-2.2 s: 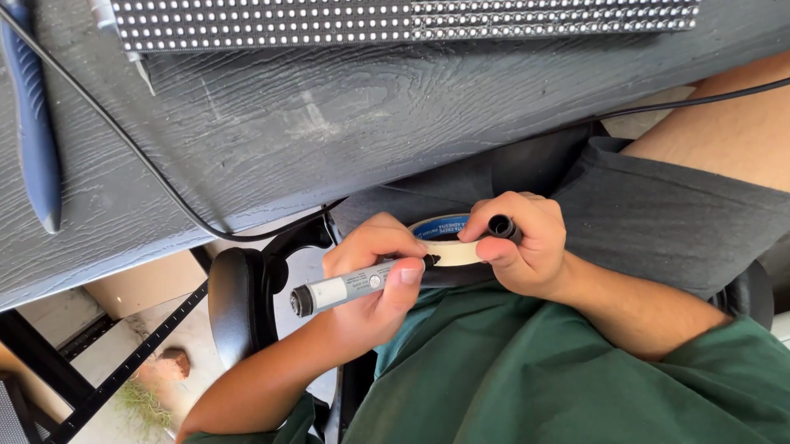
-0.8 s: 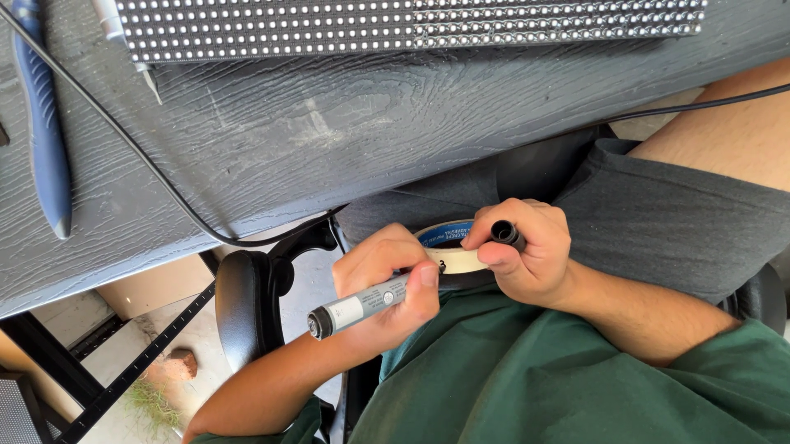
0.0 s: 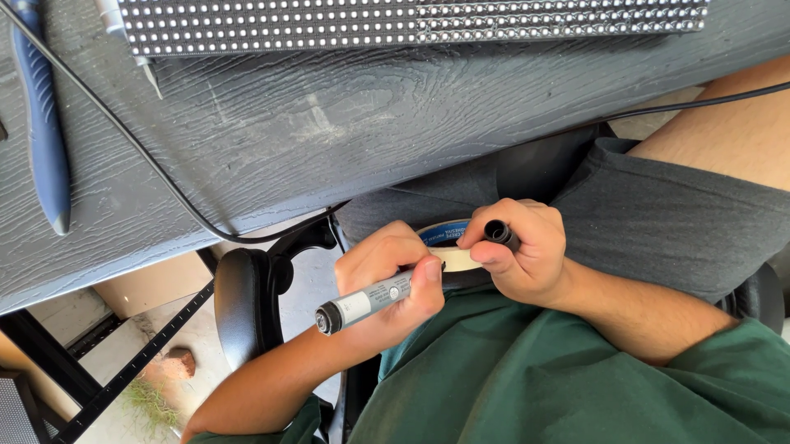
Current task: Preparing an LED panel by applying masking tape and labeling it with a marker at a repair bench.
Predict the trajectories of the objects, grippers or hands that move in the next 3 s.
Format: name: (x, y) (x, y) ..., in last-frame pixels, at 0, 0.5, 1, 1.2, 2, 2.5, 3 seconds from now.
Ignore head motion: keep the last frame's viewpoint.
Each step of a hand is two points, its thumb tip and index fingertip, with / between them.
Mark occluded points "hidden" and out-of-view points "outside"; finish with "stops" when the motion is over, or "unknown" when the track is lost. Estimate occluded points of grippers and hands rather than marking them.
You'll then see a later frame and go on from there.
grey-barreled black marker: (373, 297) (367, 298) (377, 303) (365, 297) (370, 294) (357, 306) (366, 283)
black marker cap: (500, 233) (498, 234) (496, 235) (492, 236) (487, 238) (492, 268) (507, 248)
masking tape roll with blue core: (449, 247) (447, 247) (448, 249) (445, 248) (443, 249) (448, 281) (464, 271)
left hand: (433, 253)/(429, 272) (431, 253)/(426, 271) (439, 256)/(434, 273) (434, 255)/(428, 271) (434, 252)/(426, 270) (411, 276)/(411, 257) (420, 256)/(428, 245)
right hand: (475, 250)/(463, 239) (471, 254)/(461, 239) (471, 253)/(462, 240) (468, 251)/(458, 242) (460, 251)/(456, 244) (482, 294)/(452, 277) (500, 257)/(480, 268)

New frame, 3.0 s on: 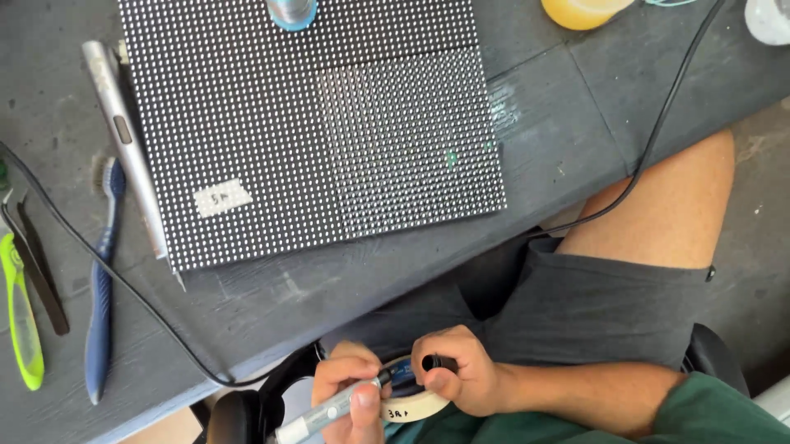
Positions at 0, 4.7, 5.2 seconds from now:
grey-barreled black marker: (326, 412) (338, 426) (358, 419)
black marker cap: (438, 363) (441, 346) (444, 336)
masking tape roll with blue core: (409, 387) (417, 370) (421, 366)
left hand: (363, 383)/(375, 371) (371, 413)/(376, 407) (410, 390)/(403, 384)
right hand: (427, 373)/(426, 382) (427, 345)/(425, 358) (425, 332)/(446, 361)

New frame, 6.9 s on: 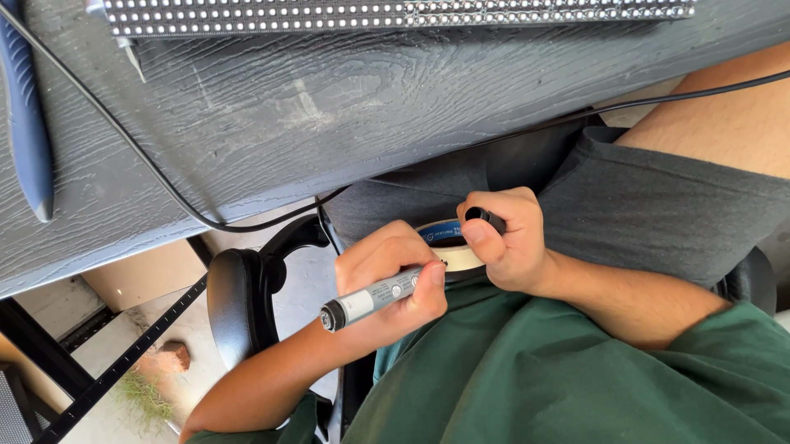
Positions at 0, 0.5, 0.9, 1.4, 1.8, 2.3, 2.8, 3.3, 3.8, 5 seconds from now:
grey-barreled black marker: (377, 295) (373, 298) (380, 297) (376, 301) (385, 299) (363, 281) (358, 279) (405, 324) (376, 365) outside
black marker cap: (485, 220) (487, 219) (485, 220) (484, 222) (484, 221) (485, 220) (461, 260) (455, 293) (448, 337) outside
masking tape roll with blue core: (447, 245) (447, 245) (448, 243) (447, 245) (448, 245) (449, 245) (435, 259) (427, 340) (434, 351) hidden
left hand: (440, 257)/(435, 269) (444, 257)/(438, 269) (447, 257)/(439, 264) (447, 262)/(440, 270) (451, 262)/(443, 267) (426, 263)/(421, 247) (398, 274)/(422, 257) (443, 350)/(464, 326) (424, 407)/(430, 359) outside
right hand: (465, 212)/(480, 244) (464, 211)/(480, 244) (463, 212)/(478, 243) (462, 214)/(477, 243) (462, 213)/(478, 245) (468, 217)/(473, 246) (451, 272)/(453, 268) (455, 319)/(416, 291) (475, 336)/(422, 294) unknown

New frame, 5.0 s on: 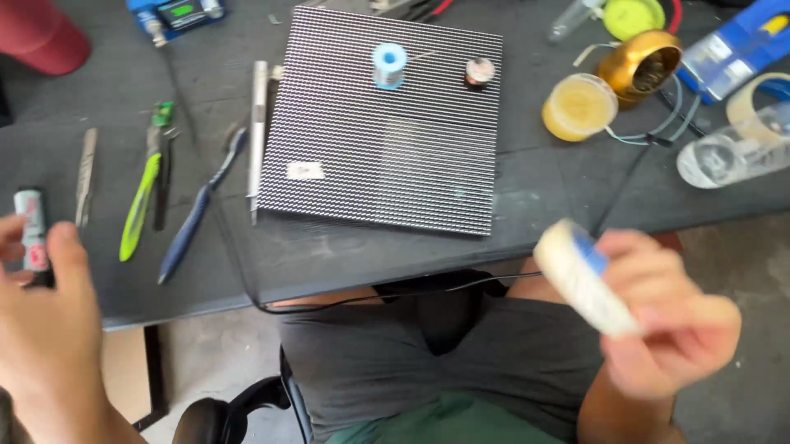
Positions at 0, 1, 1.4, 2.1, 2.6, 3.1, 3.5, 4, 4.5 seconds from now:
grey-barreled black marker: (32, 232) hidden hidden hidden hidden hidden hidden hidden (222, 266)
black marker cap: (41, 277) hidden hidden hidden hidden hidden hidden hidden (139, 309)
masking tape roll with blue core: (585, 276) (571, 205) (606, 226) (636, 229) (633, 236) (629, 242) (633, 246) (634, 248) (630, 262)
left hand: (75, 235)/(47, 226) (536, 241)/(528, 190) (615, 272)/(607, 228) (615, 273)/(626, 245) (616, 278)/(617, 242) (610, 281)/(612, 261) (613, 285)/(618, 264) (609, 283)/(616, 264) (623, 265)/(613, 261)
right hand: (615, 332)/(635, 315) (590, 250)/(602, 233) (614, 279)/(633, 264) (628, 285)/(640, 275) (625, 288)/(635, 280) (624, 295)/(632, 286) (630, 299)/(639, 289) (629, 299)/(637, 291) (624, 310)/(628, 298)

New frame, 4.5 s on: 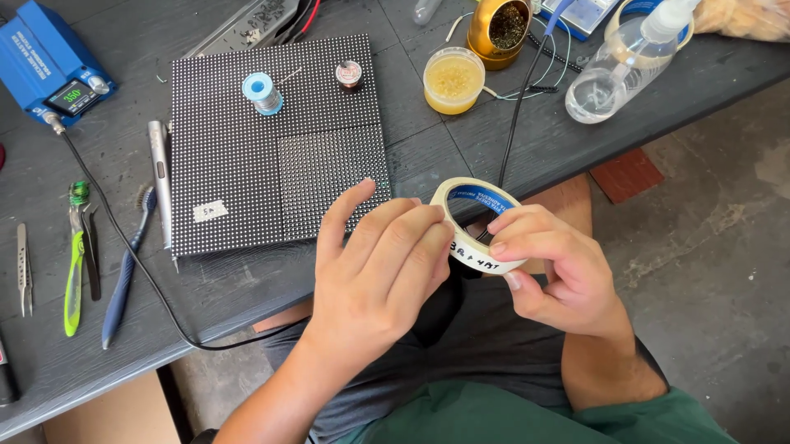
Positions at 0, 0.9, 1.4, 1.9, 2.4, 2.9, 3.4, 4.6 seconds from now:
masking tape roll with blue core: (479, 224) (467, 231) (464, 239) (458, 242) (465, 282) (445, 287) (444, 291) (453, 268)
handwritten strip of masking tape: hidden hidden hidden hidden (452, 297) (409, 325) (417, 319) (430, 343)
left hand: (447, 232)/(444, 230) (432, 230)/(428, 233) (425, 242)/(423, 243) (423, 242)/(418, 239) (421, 277)/(406, 288) (366, 336)/(355, 343) (429, 340)/(396, 268) (409, 352)/(426, 339)
right hand: (505, 268)/(500, 257) (494, 274)/(485, 253) (490, 280)/(477, 261) (487, 282)/(478, 258) (480, 315)/(468, 279) (456, 314)/(432, 301) (436, 301)/(427, 300) (465, 278)/(459, 269)

